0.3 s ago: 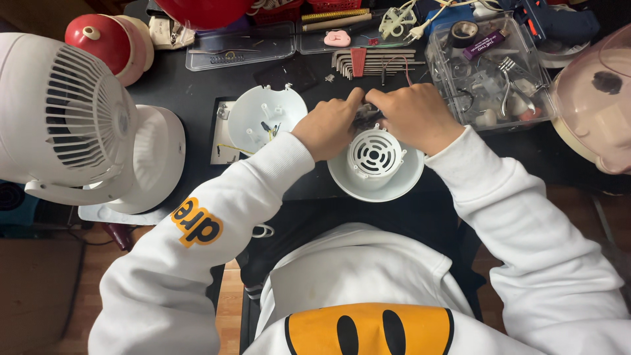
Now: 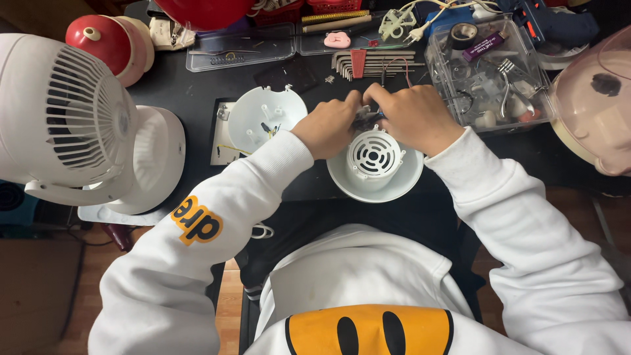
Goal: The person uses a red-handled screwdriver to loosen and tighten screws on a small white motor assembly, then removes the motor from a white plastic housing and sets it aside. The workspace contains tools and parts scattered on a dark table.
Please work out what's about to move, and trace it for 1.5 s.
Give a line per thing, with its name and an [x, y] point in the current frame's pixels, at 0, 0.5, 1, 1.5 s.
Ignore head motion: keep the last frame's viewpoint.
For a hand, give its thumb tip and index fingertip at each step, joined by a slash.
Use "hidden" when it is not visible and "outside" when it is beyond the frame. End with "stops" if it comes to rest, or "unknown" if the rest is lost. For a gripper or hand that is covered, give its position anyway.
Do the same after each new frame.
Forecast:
small metal fan motor: [366, 115] [353, 112] [354, 110] [354, 105]
left hand: [350, 124]/[355, 108] [348, 118]/[351, 108] [345, 103]/[349, 97] [344, 95]/[348, 87]
right hand: [390, 122]/[374, 94] [377, 119]/[372, 102] [376, 117]/[372, 108] [385, 117]/[368, 103]

